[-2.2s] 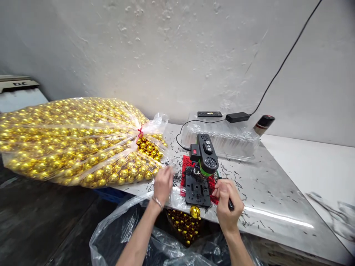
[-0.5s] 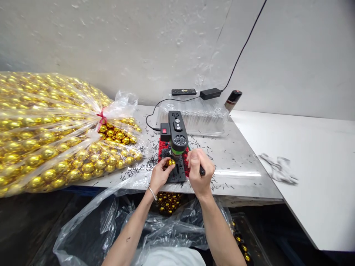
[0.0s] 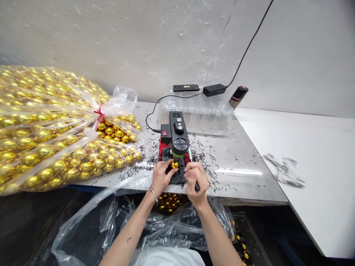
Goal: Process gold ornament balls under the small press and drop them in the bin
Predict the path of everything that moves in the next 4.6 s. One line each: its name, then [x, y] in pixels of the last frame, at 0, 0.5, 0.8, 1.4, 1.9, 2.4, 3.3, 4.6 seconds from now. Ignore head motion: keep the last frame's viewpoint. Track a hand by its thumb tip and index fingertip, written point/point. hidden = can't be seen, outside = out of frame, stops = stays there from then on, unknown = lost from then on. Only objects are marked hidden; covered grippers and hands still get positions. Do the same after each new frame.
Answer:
gold ornament ball: [175, 165] [174, 165] [174, 164] [172, 223] hidden hidden hidden hidden
gold ornament ball: hidden hidden hidden hidden [129, 141] [156, 162] [172, 164] [175, 165]
left hand: [176, 169]/[175, 161] [177, 169]/[175, 161] [176, 168]/[173, 161] [139, 144]/[141, 140] [136, 140]/[134, 137] [153, 161]/[156, 160] [174, 168]/[172, 160] [177, 168]/[176, 162]
right hand: [191, 172]/[186, 181] [188, 178]/[182, 181] [194, 167]/[188, 176] [192, 166]/[186, 177] [192, 166]/[186, 177] [192, 166]/[187, 177] [194, 164]/[188, 176] [191, 178]/[184, 181]

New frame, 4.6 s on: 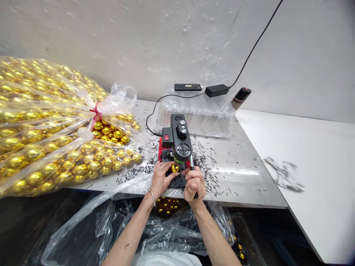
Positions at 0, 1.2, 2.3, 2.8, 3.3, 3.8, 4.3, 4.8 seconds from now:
black press lever handle: [195, 192] [203, 191] [203, 192] [199, 194] [190, 190] [207, 192] [203, 191] [203, 192]
gold ornament ball: hidden hidden [172, 170] [175, 168] [175, 168] [174, 202] hidden hidden
left hand: [178, 172]/[176, 164] [136, 142]/[137, 141] [175, 172]/[174, 164] [176, 171]/[174, 163] [177, 171]/[175, 163] [177, 206]/[176, 189] [129, 138]/[132, 138] [149, 156]/[150, 150]
right hand: [193, 184]/[186, 187] [196, 174]/[190, 184] [196, 175]/[190, 186] [193, 179]/[188, 188] [189, 184]/[184, 187] [198, 171]/[192, 183] [195, 174]/[190, 185] [196, 174]/[189, 185]

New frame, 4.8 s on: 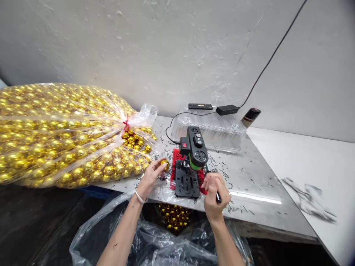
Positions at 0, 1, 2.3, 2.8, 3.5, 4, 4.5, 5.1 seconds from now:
black press lever handle: [217, 197] [214, 199] [219, 194] [219, 195] [218, 195] [218, 197] [217, 198] [210, 199]
gold ornament ball: [165, 165] [191, 176] [186, 241] hidden hidden hidden hidden hidden
gold ornament ball: hidden hidden hidden [155, 149] [183, 175] [187, 178] stops
left hand: [167, 163]/[167, 158] [189, 180]/[189, 174] [162, 161]/[164, 157] [159, 151]/[157, 149] [186, 177]/[183, 170] [189, 181]/[188, 174] stops
right hand: [211, 180]/[204, 190] [209, 185]/[202, 193] [212, 177]/[205, 187] [212, 178]/[205, 188] [212, 180]/[205, 188] [211, 181]/[205, 190] [209, 183]/[204, 191] [207, 190]/[200, 194]

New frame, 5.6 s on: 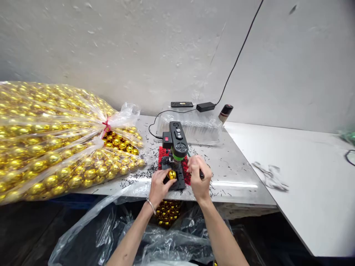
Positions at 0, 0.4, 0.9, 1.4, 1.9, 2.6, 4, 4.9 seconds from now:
black press lever handle: [201, 174] [198, 181] [197, 182] [197, 183] [196, 183] [192, 187] [197, 184] [196, 185]
gold ornament ball: [172, 174] [172, 202] hidden hidden hidden hidden hidden hidden
gold ornament ball: hidden hidden [137, 150] [160, 169] [171, 172] [174, 172] hidden hidden
left hand: [176, 181]/[173, 171] [143, 156]/[143, 151] [141, 148]/[142, 147] [163, 168]/[161, 165] [173, 175]/[173, 167] [176, 175]/[175, 169] [149, 142]/[146, 144] [171, 170]/[169, 166]
right hand: [194, 162]/[190, 173] [191, 168]/[186, 177] [191, 169]/[187, 179] [191, 170]/[186, 179] [191, 171]/[186, 179] [189, 180]/[184, 184] [190, 171]/[187, 181] [190, 172]/[185, 181]

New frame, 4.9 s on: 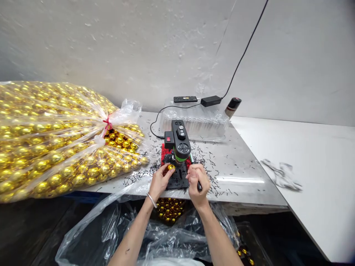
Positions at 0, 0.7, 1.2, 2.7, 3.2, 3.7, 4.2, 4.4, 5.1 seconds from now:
black press lever handle: [199, 185] [198, 187] [195, 187] [200, 184] [201, 184] [200, 184] [200, 185] [200, 185] [202, 168]
gold ornament ball: hidden hidden hidden hidden [147, 161] [164, 170] [161, 172] [160, 172] [192, 194]
left hand: [173, 169]/[172, 164] [178, 173]/[177, 166] [179, 173]/[177, 167] [148, 142]/[145, 141] [147, 159]/[148, 154] [166, 173]/[164, 163] [158, 170]/[165, 166] [158, 169]/[165, 168] [190, 193]/[192, 187]
right hand: [193, 172]/[188, 181] [193, 175]/[187, 182] [192, 181]/[187, 184] [193, 170]/[189, 179] [193, 171]/[189, 180] [194, 172]/[189, 181] [194, 172]/[189, 181] [193, 172]/[188, 181] [209, 195]/[207, 183]

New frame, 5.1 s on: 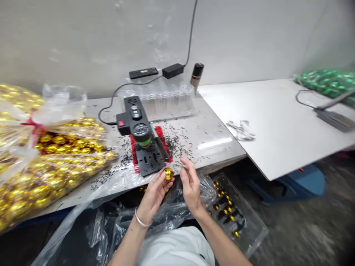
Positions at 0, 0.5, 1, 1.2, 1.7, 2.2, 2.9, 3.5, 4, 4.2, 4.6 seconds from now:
black press lever handle: [163, 150] [163, 150] [163, 150] [163, 150] [163, 150] [163, 150] [163, 150] [163, 150] [163, 150] [167, 155] [166, 168]
gold ornament ball: hidden hidden hidden hidden hidden [94, 144] [146, 178] [144, 155] [152, 156] stops
left hand: [167, 173]/[168, 168] [228, 221]/[228, 210] [183, 192]/[179, 190] [170, 186]/[167, 184] [90, 150]/[92, 148] [100, 143]/[96, 137] [148, 180]/[149, 167] [146, 156]/[144, 151] [153, 158]/[150, 152] stops

